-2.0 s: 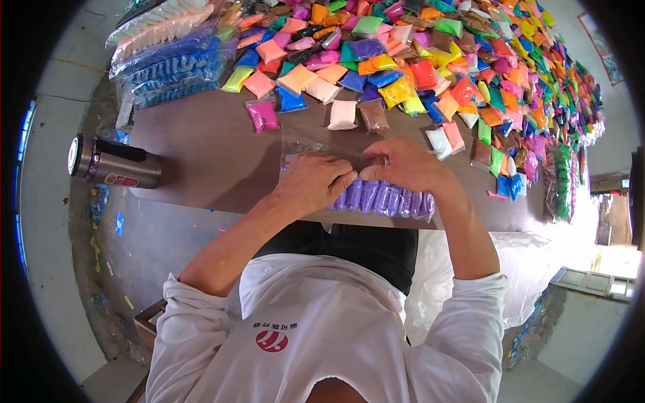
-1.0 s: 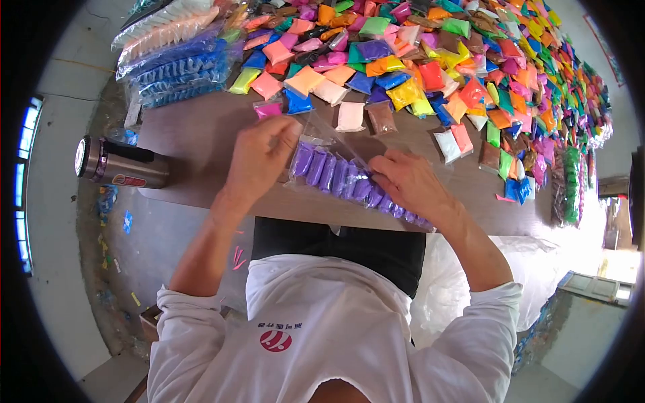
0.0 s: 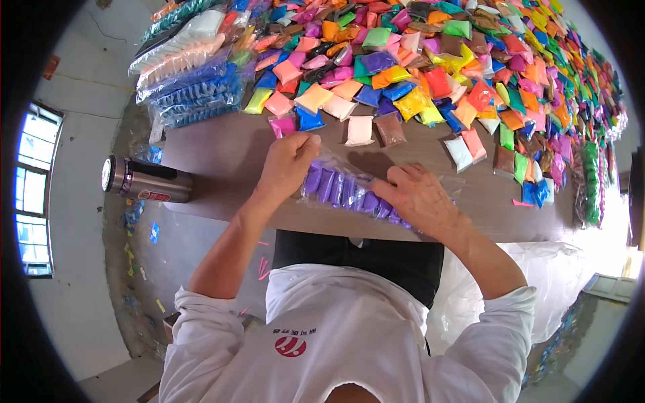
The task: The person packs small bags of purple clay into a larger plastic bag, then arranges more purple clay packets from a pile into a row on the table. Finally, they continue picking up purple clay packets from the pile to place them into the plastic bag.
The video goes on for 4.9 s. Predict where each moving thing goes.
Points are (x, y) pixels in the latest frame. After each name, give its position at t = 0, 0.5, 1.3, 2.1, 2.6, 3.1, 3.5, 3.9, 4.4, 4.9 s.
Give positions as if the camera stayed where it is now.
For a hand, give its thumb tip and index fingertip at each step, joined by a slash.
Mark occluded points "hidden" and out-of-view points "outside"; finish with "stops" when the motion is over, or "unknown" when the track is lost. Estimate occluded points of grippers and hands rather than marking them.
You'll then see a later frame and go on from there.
clear plastic bag of purple clay packets: (367, 196) (365, 195) (367, 197) (367, 199) (374, 199) (376, 196) (377, 195) (377, 194) (383, 193) (383, 194)
left hand: (318, 140)/(311, 150) (309, 152)/(302, 152) (305, 154)/(301, 161) (300, 164)/(297, 167) (299, 173)/(296, 184) (299, 174)/(299, 179) stops
right hand: (393, 196)/(385, 190) (391, 194)/(379, 186) (353, 197)/(364, 173) (332, 185)/(347, 180) (362, 193)/(374, 183) (401, 192)/(407, 181) (409, 193)/(413, 188) (429, 195)/(435, 186) (456, 185)/(461, 178) (459, 191)/(460, 190)

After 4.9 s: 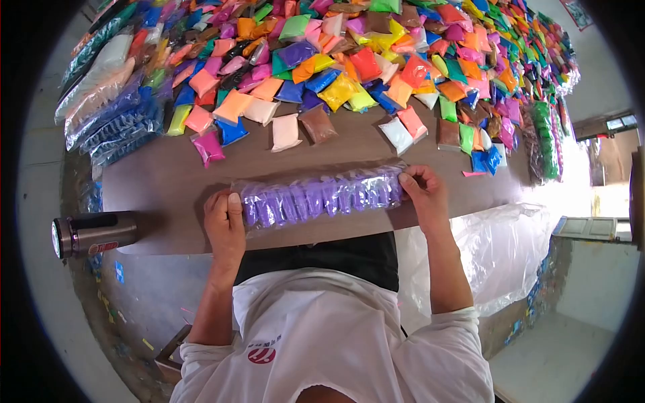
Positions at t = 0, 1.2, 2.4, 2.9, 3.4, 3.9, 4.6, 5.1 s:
clear plastic bag of purple clay packets: (321, 196) (310, 200) (313, 198) (333, 209) (403, 190) (550, 179) (554, 200) (553, 190)
left hand: (235, 195)/(235, 197) (235, 199)/(235, 199) (193, 198)/(212, 215) (218, 199)/(230, 203) (232, 196)/(236, 207) (416, 169)/(405, 171) (527, 166)/(526, 157) (514, 109)/(511, 106)
right hand: (403, 176)/(404, 175) (312, 223)/(300, 194) (314, 215)/(308, 201) (322, 227)/(319, 215) (396, 191)/(402, 186) (559, 179)/(554, 178) (562, 198)/(558, 203) (563, 197)/(559, 201)

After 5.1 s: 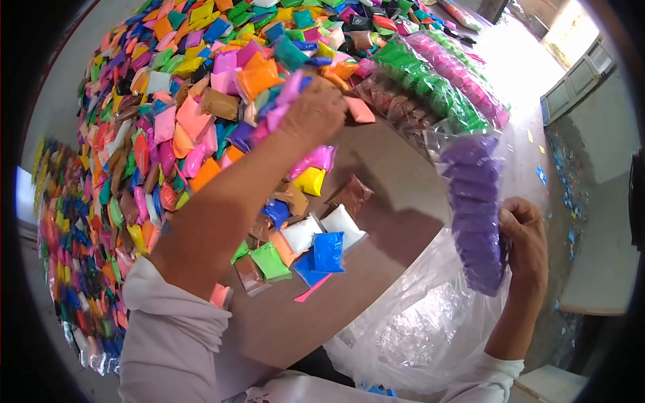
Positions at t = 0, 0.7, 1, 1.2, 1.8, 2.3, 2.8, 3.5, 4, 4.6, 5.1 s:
clear plastic bag of purple clay packets: (474, 207) (478, 208) (457, 196) (423, 166) (404, 149) (392, 140) (396, 139) (394, 145) stops
left hand: (338, 115)/(334, 113) (364, 137)/(353, 130) (322, 119)/(316, 116) (313, 126)/(311, 116) (320, 138)/(312, 132) (295, 213)/(287, 212) (230, 276)/(226, 263) (183, 368)/(183, 367) (190, 373)/(188, 376) stops
right hand: (500, 213)/(497, 218) (501, 207)/(500, 212) (476, 188)/(477, 198) (428, 150)/(433, 159) (390, 168)/(403, 125) (367, 146)/(376, 102) (355, 128)/(371, 92) (239, 167)/(272, 144) (94, 211)/(98, 175) (248, 280)/(280, 251) (177, 290)/(175, 267)

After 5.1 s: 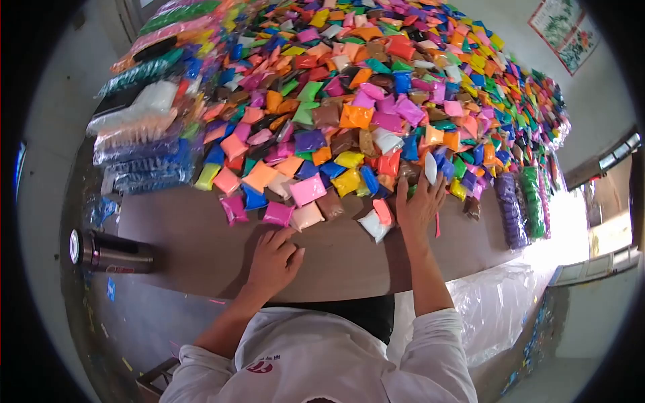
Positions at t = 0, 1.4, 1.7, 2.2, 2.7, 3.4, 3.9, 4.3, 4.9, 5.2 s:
small purple clay packet: (310, 140) (289, 241) (288, 253) (294, 248) (296, 250) (293, 241) (291, 239) (294, 210) (212, 238) (211, 235)
left hand: (301, 252)/(292, 254) (280, 242)/(283, 247) (288, 251)/(290, 245) (292, 253)/(291, 248) (295, 259)/(291, 249) (290, 251)/(287, 243) (293, 253)/(285, 251) (298, 259)/(293, 253) (305, 269)/(299, 252) (306, 266)/(300, 261)
right hand: (403, 180)/(428, 168) (284, 241)/(284, 236) (288, 249)/(283, 242) (293, 252)/(290, 240) (294, 252)/(290, 243) (297, 242)/(293, 233) (293, 237)/(291, 231) (292, 210)/(292, 202) (215, 240)/(214, 219) (260, 197)/(263, 188)

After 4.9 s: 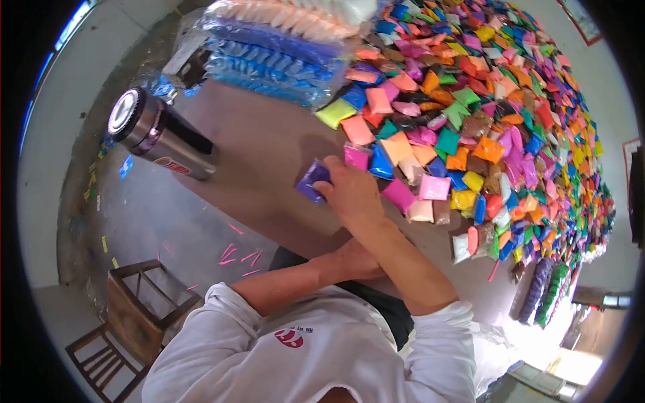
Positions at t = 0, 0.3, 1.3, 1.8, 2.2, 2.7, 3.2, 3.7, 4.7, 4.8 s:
small purple clay packet: hidden hidden (453, 185) (439, 232) (418, 239) (419, 219) (420, 239) (424, 218) (347, 199) (347, 199)
left hand: (401, 261)/(404, 242) (407, 260)/(404, 252) (407, 258)/(398, 255) (415, 247)/(403, 248) (414, 249)/(404, 246) (407, 263)/(402, 254) (410, 246)/(397, 243) (402, 254)/(386, 251) (393, 268)/(381, 265) (395, 268)/(382, 266)
right hand: (319, 186)/(329, 164) (406, 174)/(412, 167) (450, 195)/(459, 176) (451, 238)/(445, 225) (418, 242)/(417, 235) (423, 215)/(421, 205) (421, 235)/(418, 222) (424, 220)/(418, 221) (358, 174)/(357, 163) (360, 165)/(361, 155)

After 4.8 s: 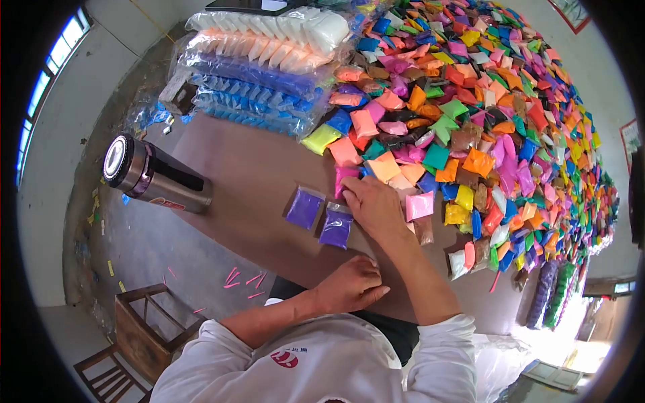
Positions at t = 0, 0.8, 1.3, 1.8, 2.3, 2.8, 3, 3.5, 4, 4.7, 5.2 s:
small purple clay packet: hidden (345, 87) (412, 116) (390, 266) (395, 247) (372, 240) stops
small purple clay packet: hidden hidden hidden hidden hidden hidden hidden hidden hidden (558, 175) (562, 191)
left hand: (387, 291)/(374, 290) (386, 291)/(373, 289) (382, 281)/(374, 285) (388, 281)/(388, 274) (387, 287)/(374, 287) (386, 291)/(365, 292) (390, 290)/(367, 292) (387, 288)/(377, 290) stops
right hand: (348, 192)/(348, 182) (344, 94)/(348, 86) (421, 122)/(408, 114) (391, 278)/(408, 250) (402, 246)/(402, 249) (376, 242)/(380, 245) (372, 240)/(382, 246) (366, 241)/(376, 240) (391, 258)/(395, 256) (561, 178)/(562, 179) (562, 197)/(562, 193)

